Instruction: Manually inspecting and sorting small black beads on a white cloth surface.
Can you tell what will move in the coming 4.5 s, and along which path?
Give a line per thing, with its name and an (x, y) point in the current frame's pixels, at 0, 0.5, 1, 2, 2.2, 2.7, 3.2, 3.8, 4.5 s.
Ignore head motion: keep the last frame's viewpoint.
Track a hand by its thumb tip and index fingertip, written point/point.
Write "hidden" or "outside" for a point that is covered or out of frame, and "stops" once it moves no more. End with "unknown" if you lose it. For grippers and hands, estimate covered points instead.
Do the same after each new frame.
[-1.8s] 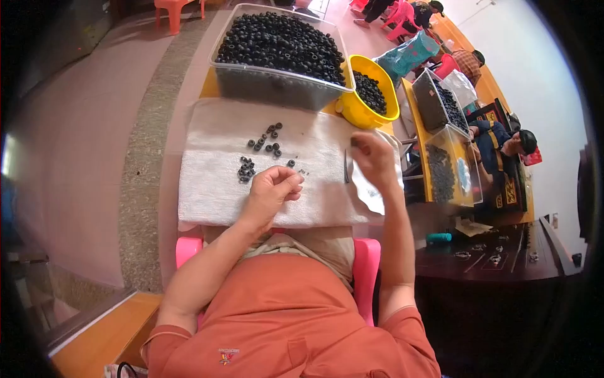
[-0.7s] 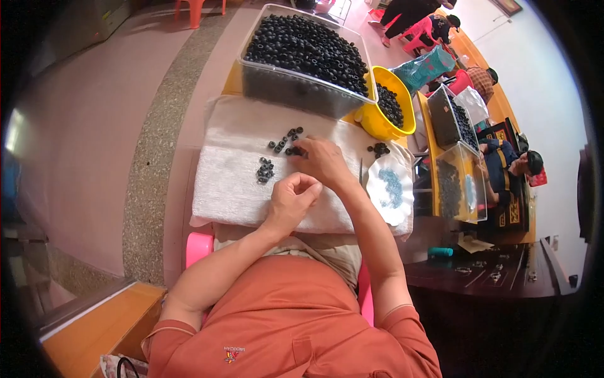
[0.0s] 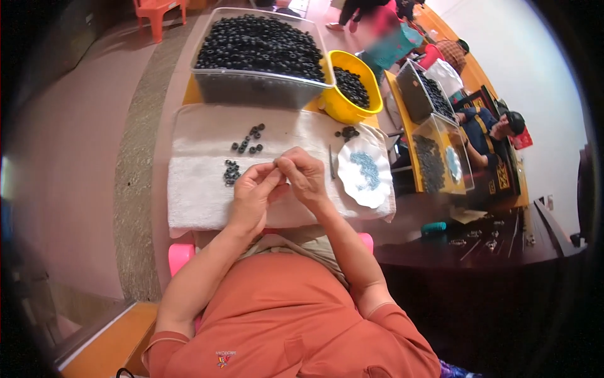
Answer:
black round bead cap: (277, 165) (281, 171) (283, 175) (287, 176) (286, 176) (288, 177) (296, 186) (298, 193) (295, 187)
tiny pale blue piece: hidden hidden hidden hidden hidden (354, 169) (298, 182) hidden hidden
left hand: (276, 171)/(278, 166) (275, 171)/(275, 170) (282, 178)/(276, 172) (283, 178)/(279, 174) (283, 178)/(279, 174) (285, 178)/(280, 175) (293, 186)/(290, 182) (294, 192)/(292, 188) (290, 184)/(287, 180)
right hand: (279, 162)/(279, 166) (282, 180)/(282, 166) (284, 185)/(282, 172) (363, 181)/(362, 175) (360, 183)/(356, 180) (357, 177)/(353, 171) (303, 182)/(300, 178) (303, 190)/(299, 190) (301, 184)/(295, 180)

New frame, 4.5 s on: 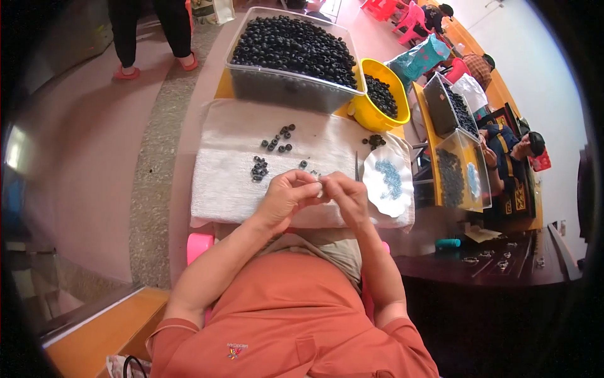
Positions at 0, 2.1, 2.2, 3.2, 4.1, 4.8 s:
black round bead cap: (321, 189) (337, 203) (336, 203) (335, 201) (320, 181) (320, 185)
small black insert: hidden (272, 168) (272, 168) (270, 168) (322, 179) (321, 182)
left hand: (316, 186)/(313, 181) (334, 208)/(334, 201) (333, 208)/(334, 201) (332, 206)/(333, 199) (318, 185)/(315, 180) (319, 188)/(316, 183)
right hand: (326, 186)/(320, 182) (287, 179)/(281, 166) (287, 179)/(281, 166) (286, 183)/(279, 170) (327, 182)/(325, 179) (326, 184)/(322, 181)

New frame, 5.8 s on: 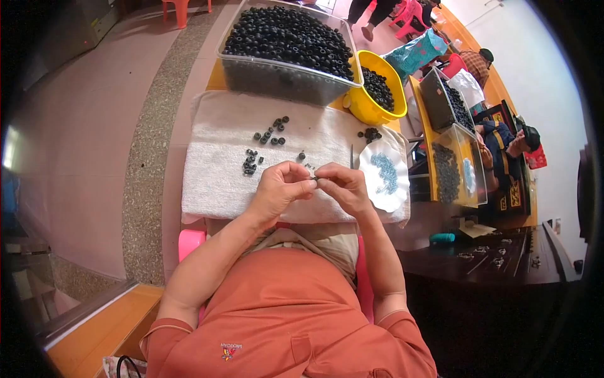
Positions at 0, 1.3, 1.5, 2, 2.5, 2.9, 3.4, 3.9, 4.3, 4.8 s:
left hand: (312, 183)/(308, 176) (316, 188)/(312, 180) (317, 190)/(313, 181) (316, 191)/(311, 179) (312, 186)/(307, 175) (310, 180)/(305, 173) (307, 177)/(300, 173) (308, 178)/(305, 173) (309, 175)/(309, 173) (303, 167)/(305, 169)
right hand: (320, 183)/(315, 178) (322, 183)/(318, 183) (321, 186)/(317, 187) (322, 187)/(317, 187) (320, 188)/(314, 180) (310, 192)/(312, 171) (306, 188)/(311, 171) (311, 184)/(314, 169) (311, 181)/(316, 169) (316, 178)/(322, 167)

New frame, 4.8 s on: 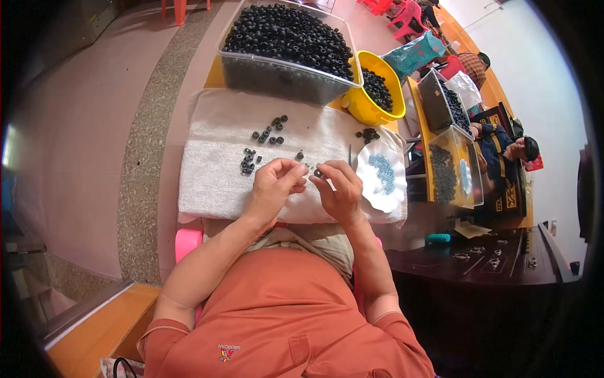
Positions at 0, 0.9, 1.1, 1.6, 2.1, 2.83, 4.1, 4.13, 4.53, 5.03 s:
black round bead cap: (318, 173) (385, 103) hidden hidden hidden hidden hidden hidden hidden hidden
black round bead cap: (273, 140) (273, 140) (273, 140) (273, 140) (274, 140) (294, 163) (325, 202) (326, 202) (316, 187) (317, 185)
left hand: (301, 167)/(303, 169) (307, 176)/(306, 176) (315, 182)/(311, 183) (323, 192)/(316, 192) (318, 184)/(311, 185) (295, 167)/(291, 162) (317, 198)/(315, 187) (317, 200)/(315, 188) (308, 186)/(308, 177) (307, 184)/(306, 178)
right hand: (315, 178)/(321, 167) (375, 104)/(383, 92) (306, 148)/(306, 137) (276, 154)/(274, 144) (277, 147)/(279, 134) (300, 174)/(298, 161) (321, 197)/(312, 196) (322, 199)/(313, 199) (343, 190)/(344, 182) (381, 191)/(375, 188)

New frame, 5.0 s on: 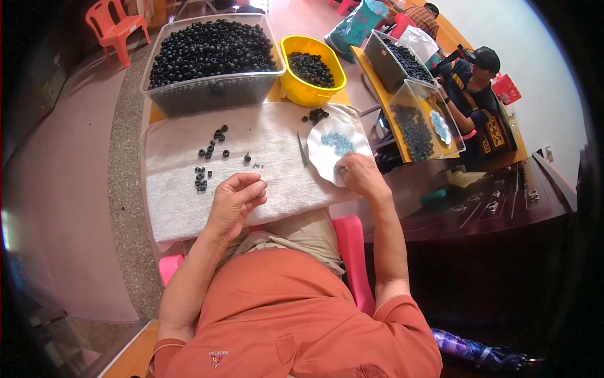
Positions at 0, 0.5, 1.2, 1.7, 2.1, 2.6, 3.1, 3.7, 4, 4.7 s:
black round bead cap: (263, 182) (264, 183) (264, 183) (263, 183) (268, 183) (267, 184) (261, 182) (270, 193) (274, 203) (269, 191)
tiny pale blue piece: hidden hidden (333, 161) (330, 150) (273, 177) hidden hidden hidden hidden hidden
small black insert: (210, 174) (210, 174) (210, 174) (210, 174) (210, 174) (210, 174) (210, 174) (210, 174) (209, 174) (238, 166)
left hand: (259, 184)/(258, 178) (260, 184)/(258, 179) (259, 184)/(257, 179) (261, 184)/(258, 179) (263, 184)/(265, 179) (263, 184)/(267, 180) (259, 181)/(261, 180) (268, 195)/(269, 188) (274, 205)/(277, 197) (267, 192)/(269, 187)
right hand: (346, 167)/(339, 167) (341, 169)/(336, 167) (339, 165)/(338, 163) (332, 156)/(330, 155) (281, 182)/(274, 176) (273, 183)/(269, 182) (266, 188)/(262, 176) (237, 170)/(231, 163) (215, 174)/(218, 170) (243, 168)/(242, 163)

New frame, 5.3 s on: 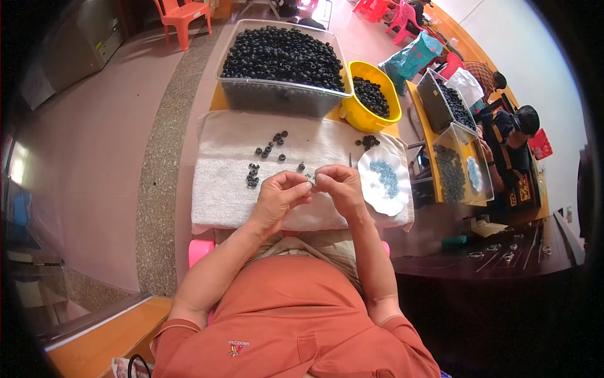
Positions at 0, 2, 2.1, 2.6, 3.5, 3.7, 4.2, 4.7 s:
black round bead cap: (311, 183) (310, 183) (309, 183) (307, 183) (306, 181) (306, 182) (307, 180) (358, 145)
right hand: (320, 177)/(317, 175) (313, 191)/(313, 182) (313, 190)/(313, 182) (309, 191)/(310, 183) (304, 191)/(310, 176) (306, 191)/(311, 177) (308, 189)/(312, 176) (356, 153)/(360, 143)

